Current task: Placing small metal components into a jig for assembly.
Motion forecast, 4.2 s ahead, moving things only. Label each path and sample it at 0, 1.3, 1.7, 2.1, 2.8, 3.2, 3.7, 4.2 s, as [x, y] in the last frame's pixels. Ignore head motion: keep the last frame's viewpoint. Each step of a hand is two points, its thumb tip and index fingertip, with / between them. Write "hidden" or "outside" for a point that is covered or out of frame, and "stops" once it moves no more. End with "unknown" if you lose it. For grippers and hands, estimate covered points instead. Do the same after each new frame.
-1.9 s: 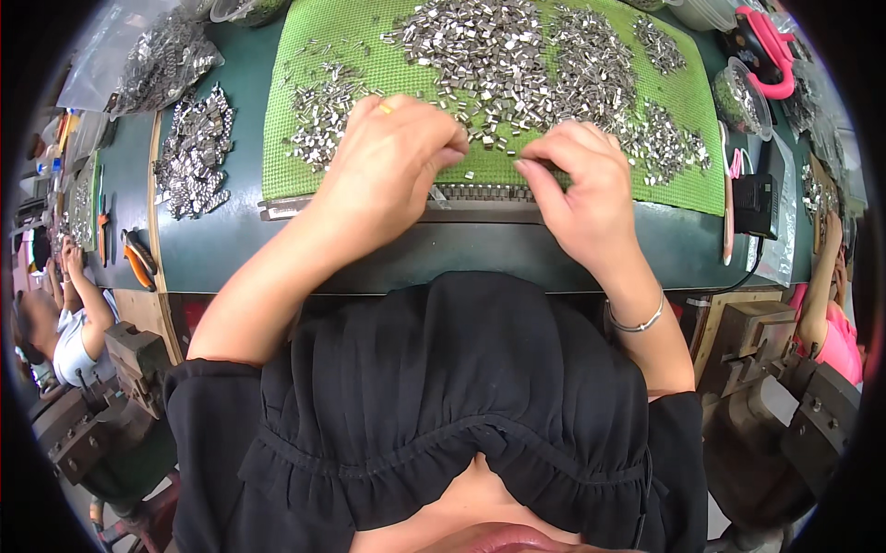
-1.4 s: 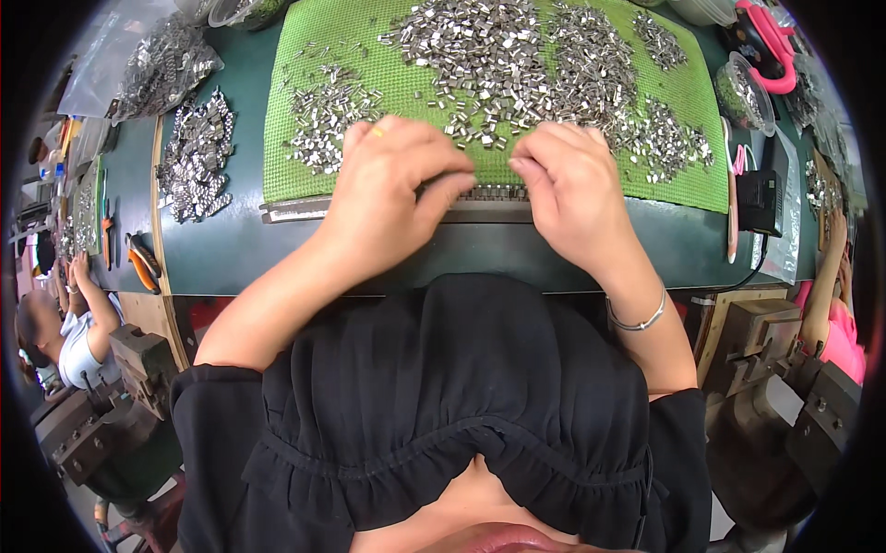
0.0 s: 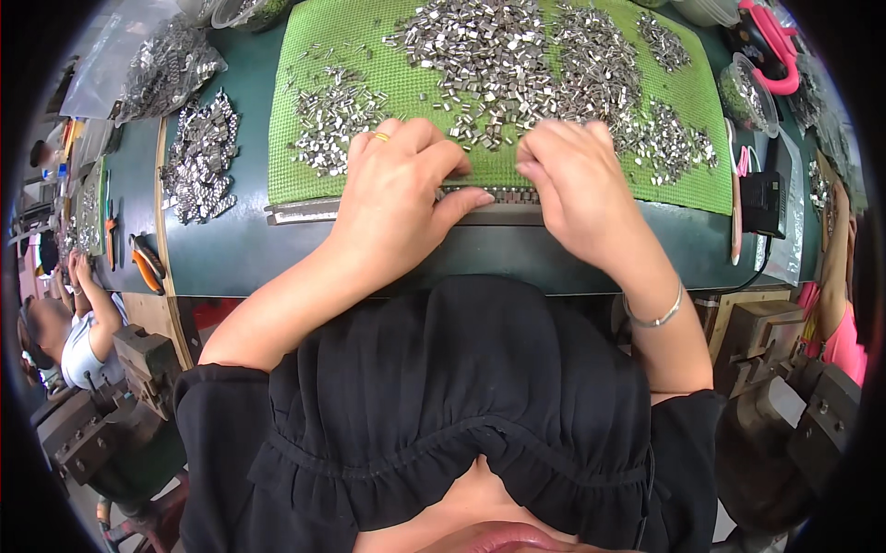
left hand: [469, 190]/[458, 172] [451, 132]/[448, 122] [483, 199]/[496, 176] [448, 232]/[466, 191] [434, 117]/[424, 112] [448, 205]/[456, 196] [474, 140]/[477, 128] [487, 205]/[496, 194]
right hand: [528, 164]/[533, 166] [523, 148]/[529, 153] [541, 198]/[543, 195] [537, 222]/[535, 185] [505, 148]/[506, 150] [530, 163]/[534, 164] [560, 189]/[558, 190] [539, 246]/[539, 188]

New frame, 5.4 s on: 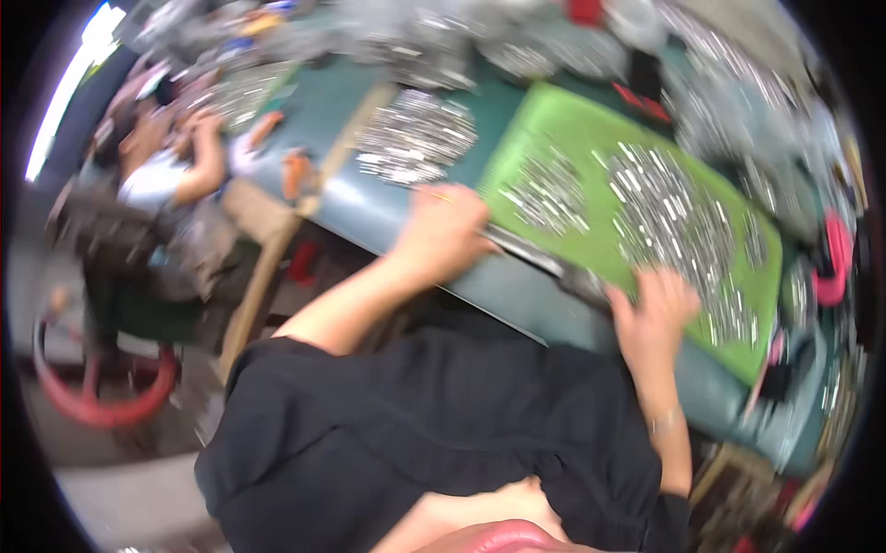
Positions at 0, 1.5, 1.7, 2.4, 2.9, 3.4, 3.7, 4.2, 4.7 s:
long metal assembly jig: [570, 276] [650, 321] [650, 321] [632, 306] [634, 315] [652, 326] stops
left hand: [491, 247]/[474, 219] [646, 303]/[662, 292] [660, 293]/[664, 293] [644, 302]/[649, 295] [644, 298]/[645, 291] [618, 316]/[631, 315] stops
right hand: [612, 292]/[635, 275] [691, 346]/[697, 338] [679, 335]/[683, 329] [645, 332]/[648, 332] [634, 349]/[642, 333] [629, 358]/[649, 325] stops

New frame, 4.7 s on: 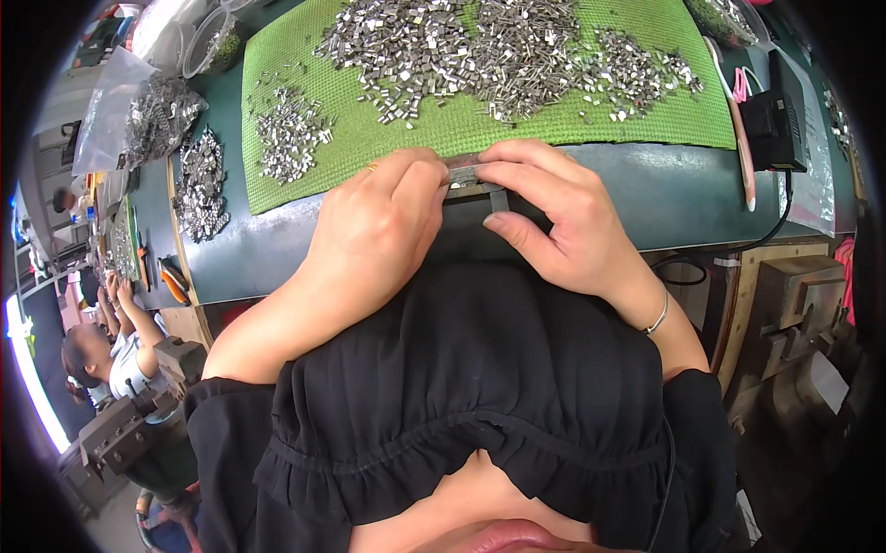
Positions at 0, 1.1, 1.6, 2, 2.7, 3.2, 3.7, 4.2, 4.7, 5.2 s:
long metal assembly jig: [457, 180] [427, 185] [427, 185] [427, 185] [453, 180] [411, 190] [398, 194] stops
left hand: [430, 195]/[433, 183] [483, 109]/[478, 98] [418, 152]/[416, 138] [431, 178]/[429, 174] [429, 224]/[445, 181] [350, 164]/[343, 142] [341, 136]/[336, 129] [358, 194]/[351, 190] [368, 203]/[361, 197] [378, 204]/[366, 198]
right hand: [486, 221]/[487, 175] [640, 20]/[635, 8] outside outside [492, 178]/[489, 176] [497, 186]/[496, 178] [418, 142]/[413, 126] [353, 119]/[360, 120] [408, 129]/[410, 133] [392, 131]/[400, 133]

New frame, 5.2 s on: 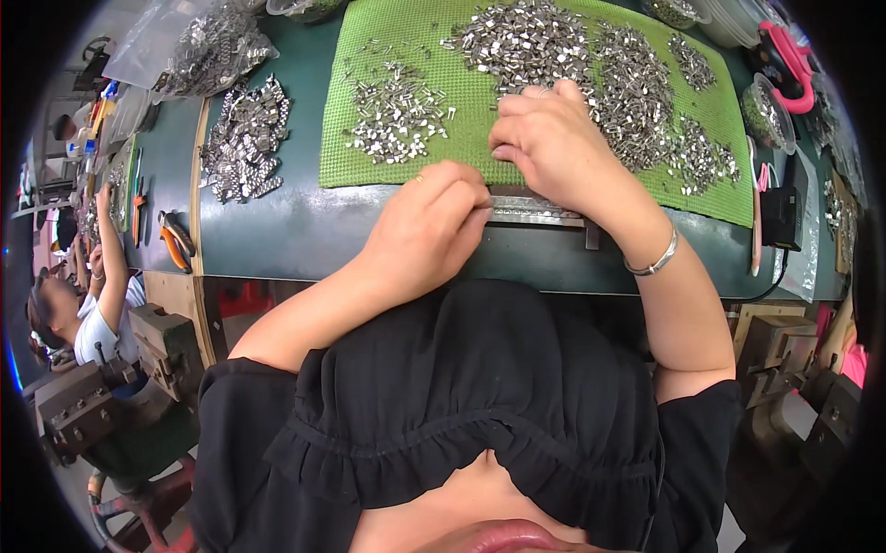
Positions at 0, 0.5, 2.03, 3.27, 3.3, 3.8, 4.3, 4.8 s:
left hand: [479, 213]/[478, 205] [451, 109]/[447, 98] [407, 80]/[395, 58] [387, 79]/[402, 65] [394, 78]/[407, 64] [421, 107]/[439, 82] [473, 113]/[472, 106] [479, 137]/[483, 124]
right hand: [500, 148]/[506, 152] [553, 199]/[558, 199] [527, 140]/[505, 107] [483, 78]/[444, 65] [481, 73]/[439, 58] [484, 106]/[462, 98] [504, 143]/[489, 137] [526, 147]/[514, 139]

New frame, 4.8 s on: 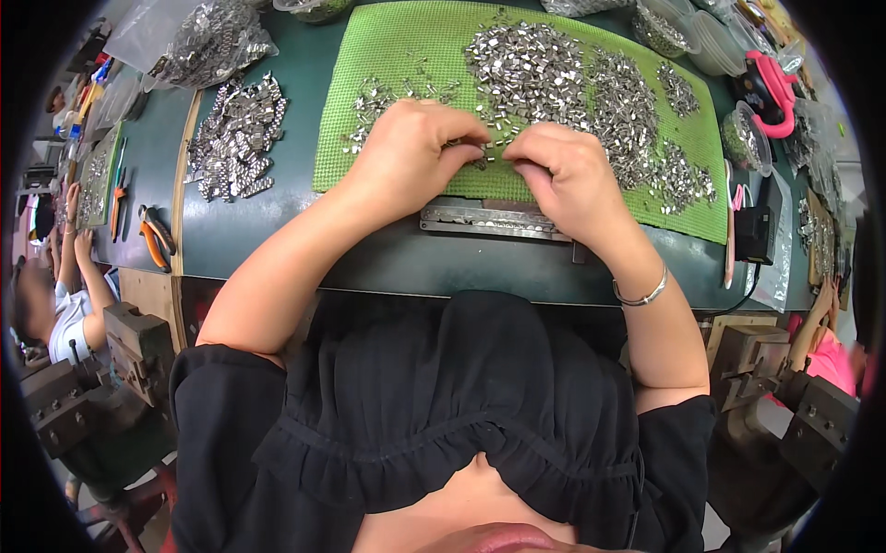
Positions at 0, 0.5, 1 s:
left hand: [475, 152]/[481, 139] [453, 175]/[452, 167] [493, 224]/[486, 220]
right hand: [519, 164]/[509, 156] [560, 176]/[563, 171] [566, 191]/[581, 193]

